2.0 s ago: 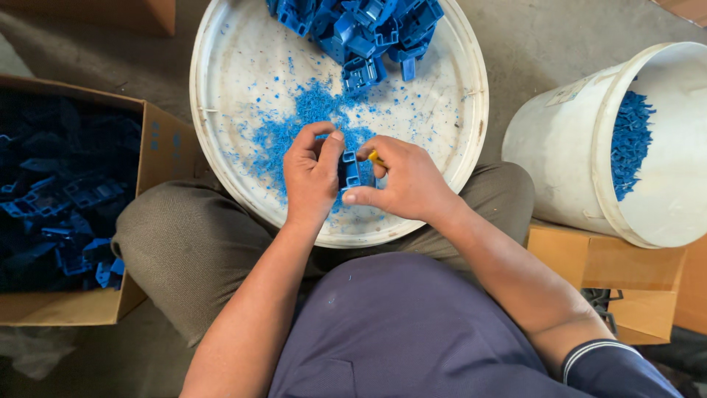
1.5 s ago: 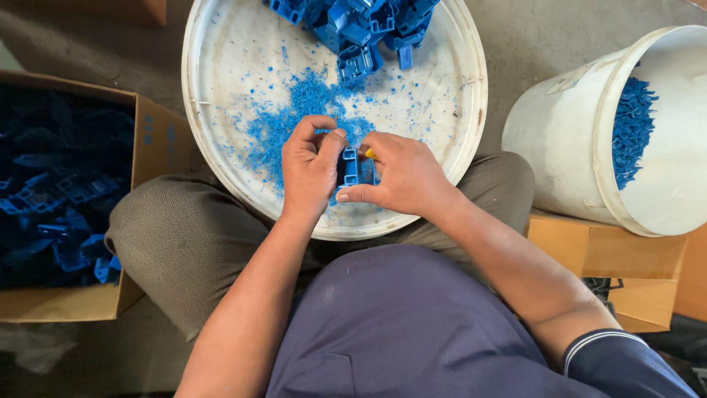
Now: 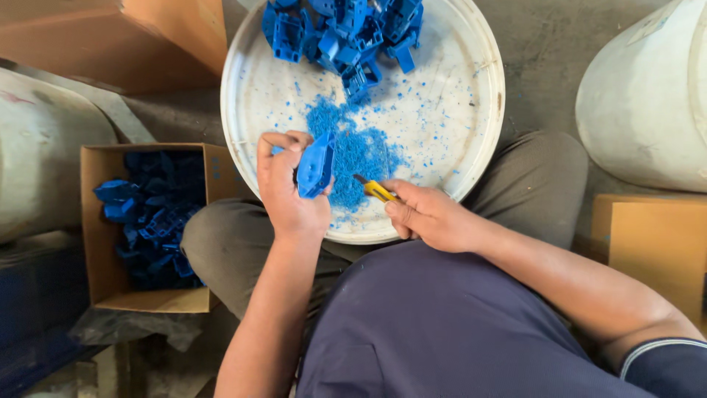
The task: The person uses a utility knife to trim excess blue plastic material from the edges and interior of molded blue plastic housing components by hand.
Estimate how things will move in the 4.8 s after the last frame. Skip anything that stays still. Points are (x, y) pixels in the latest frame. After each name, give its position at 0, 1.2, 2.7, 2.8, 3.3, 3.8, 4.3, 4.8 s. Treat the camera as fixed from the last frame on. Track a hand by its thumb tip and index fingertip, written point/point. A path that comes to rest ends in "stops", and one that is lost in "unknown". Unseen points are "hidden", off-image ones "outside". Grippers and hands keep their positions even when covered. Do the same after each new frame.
yellow utility knife: (379, 191) (357, 191) (357, 196) (359, 195) (362, 181) (361, 179) (357, 188) (372, 156)
blue plastic housing: (316, 165) (329, 172) (334, 175) (334, 173) (335, 173) (333, 174) (333, 178) (330, 181)
left hand: (294, 149)/(292, 150) (315, 152)/(307, 155) (319, 150)/(312, 162) (316, 149)/(311, 162) (317, 150)/(312, 164) (315, 152)/(310, 166) (315, 154)/(310, 168) (308, 155)/(313, 160)
right hand: (388, 204)/(371, 194) (367, 210)/(364, 199) (367, 206)/(353, 214) (368, 203)/(360, 203) (373, 197)/(370, 185) (372, 198)/(369, 186) (371, 203)/(372, 191) (363, 171)/(364, 177)

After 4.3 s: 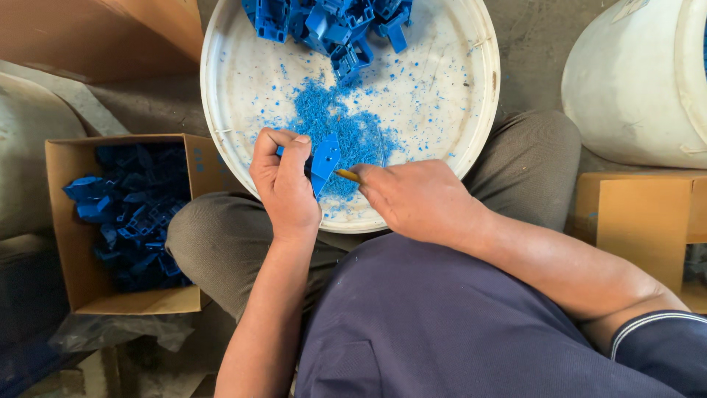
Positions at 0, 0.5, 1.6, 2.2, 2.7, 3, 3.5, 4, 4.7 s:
yellow utility knife: (349, 175) (362, 139) (357, 177) (352, 171) (352, 172) (351, 165) (363, 155) (359, 167) (357, 167)
left hand: (301, 140)/(297, 155) (294, 142)/(300, 146) (352, 198)/(343, 160) (361, 183)/(340, 151) (361, 186)/(341, 154) (366, 173)/(334, 148) (359, 180)/(325, 138) (362, 189)/(333, 148) (362, 183)/(335, 149)
right hand: (365, 190)/(365, 176) (354, 155)/(355, 162) (364, 185)/(362, 168) (369, 179)/(359, 162) (370, 180)/(361, 162) (370, 176)/(358, 158) (369, 167)/(364, 157) (367, 177)/(366, 162) (366, 176)/(362, 164)

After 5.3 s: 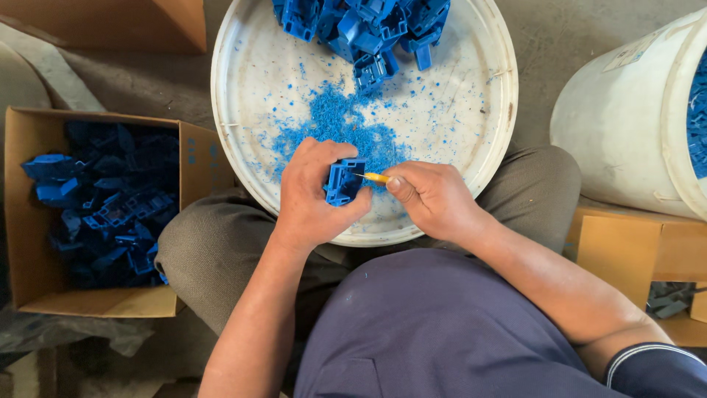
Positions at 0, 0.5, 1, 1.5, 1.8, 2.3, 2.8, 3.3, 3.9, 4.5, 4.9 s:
left hand: (363, 189)/(352, 157) (364, 192)/(357, 161) (362, 191)/(357, 159) (364, 190)/(359, 160) (363, 192)/(361, 165) (376, 189)/(352, 156) (385, 186)/(350, 151) (387, 187)/(355, 155) (384, 182)/(352, 154) (386, 194)/(357, 157) (385, 193)/(355, 154)
right hand: (386, 183)/(386, 183) (383, 185)/(389, 187) (383, 184)/(389, 187) (384, 184)/(391, 187) (381, 187)/(387, 189) (381, 183)/(371, 155) (385, 175)/(382, 179) (384, 180)/(382, 184) (387, 181)/(376, 177) (392, 187)/(380, 168) (393, 190)/(379, 170)

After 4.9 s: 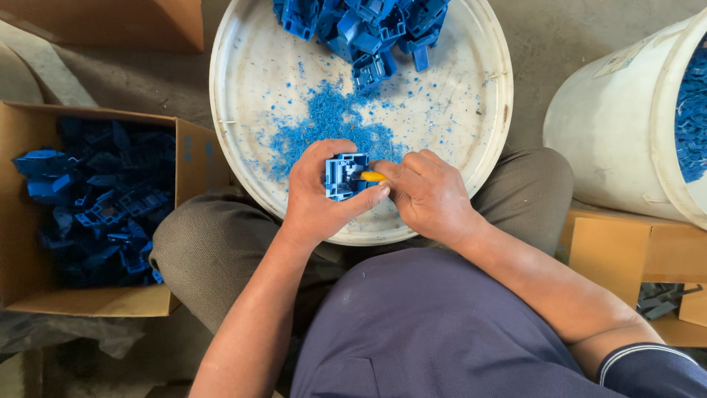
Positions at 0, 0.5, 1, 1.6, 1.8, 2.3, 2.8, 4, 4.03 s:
yellow utility knife: (372, 176) (370, 190) (369, 194) (366, 192) (365, 194) (367, 195) (367, 193) stops
left hand: (382, 191)/(353, 153) (375, 203)/(361, 168) (370, 211)/(361, 170) (368, 212)/(359, 171) (367, 213)/(360, 173) (368, 214)/(362, 170) (370, 217)/(361, 174) (375, 204)/(360, 163) (376, 203)/(360, 163)
right hand: (390, 189)/(376, 169) (380, 194)/(374, 193) (381, 206)/(373, 192) (381, 205)/(374, 186) (379, 205)/(374, 186) (376, 202)/(373, 188) (376, 201)/(375, 187) (383, 200)/(375, 181) (383, 200)/(375, 180)

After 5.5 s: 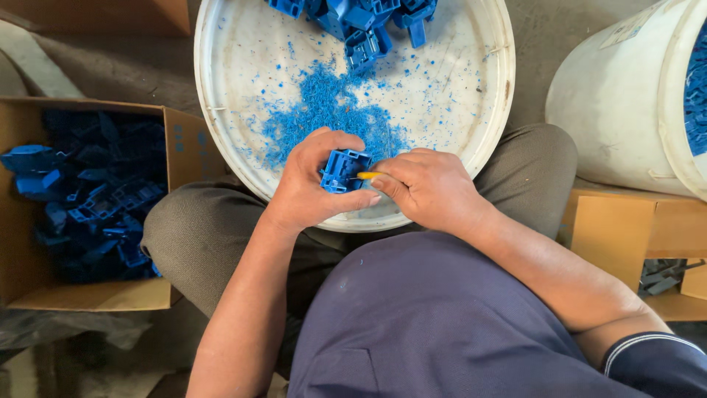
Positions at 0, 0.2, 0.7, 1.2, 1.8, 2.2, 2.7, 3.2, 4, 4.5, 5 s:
yellow utility knife: (370, 175) (368, 171) (372, 180) (400, 174) (383, 114) (392, 122) (398, 121) (370, 136) (379, 146) outside outside
blue plastic housing: (345, 171) (346, 170) (346, 169) (376, 179) (342, 123) (339, 125) (332, 133) (321, 139) (174, 168) hidden hidden
blue plastic housing: (418, 3) (418, 3) (418, 3) (418, 3) (418, 3) (418, 3) (418, 3) (418, 3) (418, 3) (418, 3) outside
left hand: (376, 199)/(359, 152) (378, 197)/(359, 152) (377, 201)/(358, 156) (379, 196)/(371, 150) (330, 97)/(335, 81) (339, 101)/(339, 86) (324, 106)/(327, 101) (314, 123)/(319, 106) (130, 183)/(149, 159) (244, 124)/(234, 108) (350, 116)/(330, 91)
right hand: (375, 181)/(378, 176) (374, 176)/(379, 175) (388, 191)/(388, 189) (381, 194)/(388, 160) (364, 130)/(366, 108) (364, 155)/(369, 122) (400, 117)/(377, 120) (375, 142)/(378, 149) (372, 164)/(370, 144) outside outside

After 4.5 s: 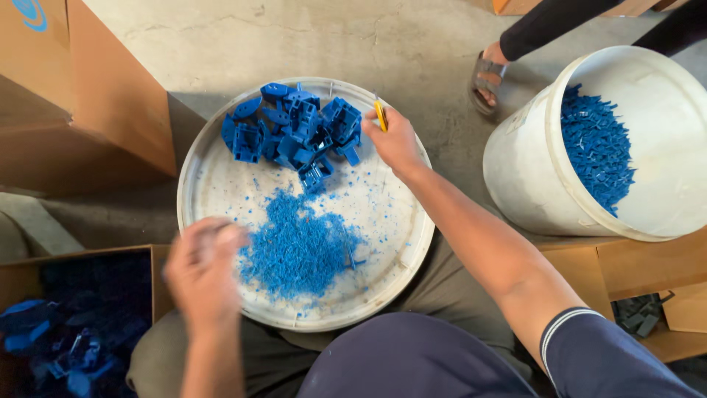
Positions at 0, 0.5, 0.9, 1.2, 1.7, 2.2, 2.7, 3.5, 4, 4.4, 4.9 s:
yellow utility knife: (380, 115) (373, 105) (348, 195) (348, 183) (348, 200) outside (324, 192) (313, 213) stops
blue plastic housing: (342, 119) (340, 124) (329, 214) (331, 209) (328, 223) (305, 224) (290, 229) stops
left hand: (228, 238)/(220, 228) (313, 217)/(296, 202) (320, 203)/(318, 193) (327, 204)/(324, 191) (326, 219)/(324, 211) (308, 220)/(303, 207) (260, 214)/(272, 208) (292, 190)/(289, 181) (298, 192)/(294, 183) stops
right hand: (365, 124)/(371, 121) (355, 116)/(367, 117) (333, 206)/(341, 201) (343, 200)/(341, 193) (368, 211)/(369, 196) outside/(317, 7) (327, 204)/(312, 185) (299, 253)/(308, 213) (294, 260)/(317, 219) stops

